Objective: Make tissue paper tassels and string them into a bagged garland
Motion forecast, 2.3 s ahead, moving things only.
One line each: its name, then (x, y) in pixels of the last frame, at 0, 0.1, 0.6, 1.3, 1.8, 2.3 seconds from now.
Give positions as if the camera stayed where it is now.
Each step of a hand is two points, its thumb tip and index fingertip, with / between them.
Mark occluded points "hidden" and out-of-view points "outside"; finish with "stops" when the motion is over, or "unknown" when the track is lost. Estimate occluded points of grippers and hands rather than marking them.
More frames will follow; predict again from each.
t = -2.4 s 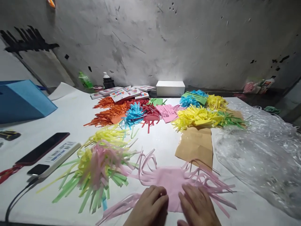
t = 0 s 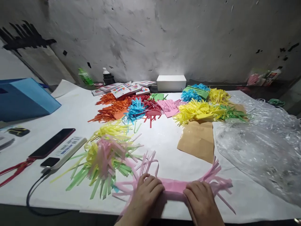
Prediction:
pink fringed tissue sheet: (174, 188) (174, 186) (173, 185) (176, 190) (177, 215) (177, 213)
left hand: (162, 187)/(164, 192) (159, 182)/(161, 188) (166, 182)/(168, 180) (161, 183)/(164, 187) (170, 213)/(170, 221) (164, 207)/(168, 213)
right hand: (188, 192)/(182, 194) (190, 186)/(186, 192) (181, 187)/(178, 193) (191, 185)/(185, 188) (189, 213)/(184, 218) (191, 212)/(182, 214)

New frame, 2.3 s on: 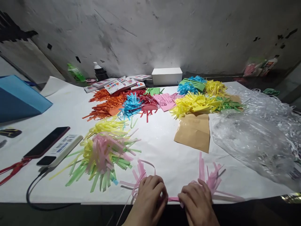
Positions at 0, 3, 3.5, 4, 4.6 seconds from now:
pink fringed tissue sheet: (174, 199) hidden hidden (202, 181) (190, 187)
small clear fastener: hidden hidden (244, 167) (200, 177) (189, 184)
left hand: (162, 195)/(166, 200) (245, 136)/(241, 133) (252, 168)/(240, 167) (203, 176)/(198, 174) (189, 184)/(186, 186)

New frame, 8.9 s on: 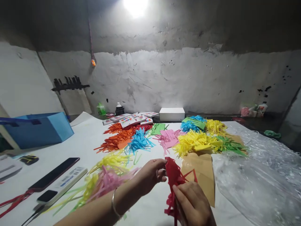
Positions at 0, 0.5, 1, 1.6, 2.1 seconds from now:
stack of red fringed tissue sheets: (174, 183) outside outside outside outside
left hand: (170, 162)/(172, 168) (177, 206)/(179, 208) (173, 203)/(179, 205) (175, 211)/(178, 208) (167, 213)/(171, 221)
right hand: (177, 200)/(172, 188) (175, 203)/(174, 208) (177, 211)/(175, 207) (173, 215)/outside (182, 212)/(176, 201)

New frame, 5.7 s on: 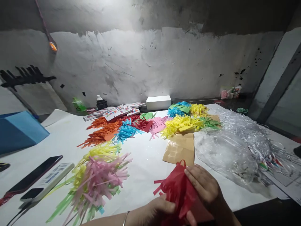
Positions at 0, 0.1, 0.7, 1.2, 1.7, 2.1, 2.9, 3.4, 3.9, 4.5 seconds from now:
red fringed tissue sheet: (178, 191) (185, 185) (168, 192) (162, 196) (165, 191) (165, 195) stops
left hand: (187, 200)/(193, 201) (186, 206)/(192, 205) (137, 190)/(138, 174) (145, 189)/(145, 176) (154, 204)/(160, 206) (153, 204)/(160, 205) (157, 182)/(158, 182) (163, 201)/(162, 203) (155, 191)/(156, 195) (162, 201)/(162, 204)
right hand: (198, 185)/(186, 171) (212, 173)/(200, 162) (174, 201)/(165, 196) (176, 212)/(165, 201) (176, 207)/(170, 205) (179, 201)/(170, 200) (173, 190)/(167, 190) (173, 197)/(168, 196) (169, 188)/(168, 189) (174, 199)/(168, 200)

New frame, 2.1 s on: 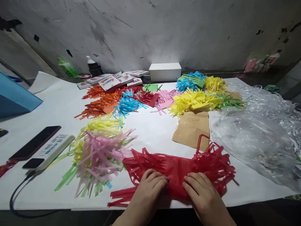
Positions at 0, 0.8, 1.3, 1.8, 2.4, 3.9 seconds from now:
left hand: (162, 184)/(170, 185) (165, 161)/(166, 161) (173, 181)/(171, 182) (163, 169)/(164, 173) (173, 183)/(173, 185) (173, 185)/(173, 188)
right hand: (194, 188)/(182, 184) (186, 174)/(178, 172) (187, 182)/(180, 178) (181, 171)/(179, 172) (187, 183)/(179, 182) (192, 191)/(184, 191)

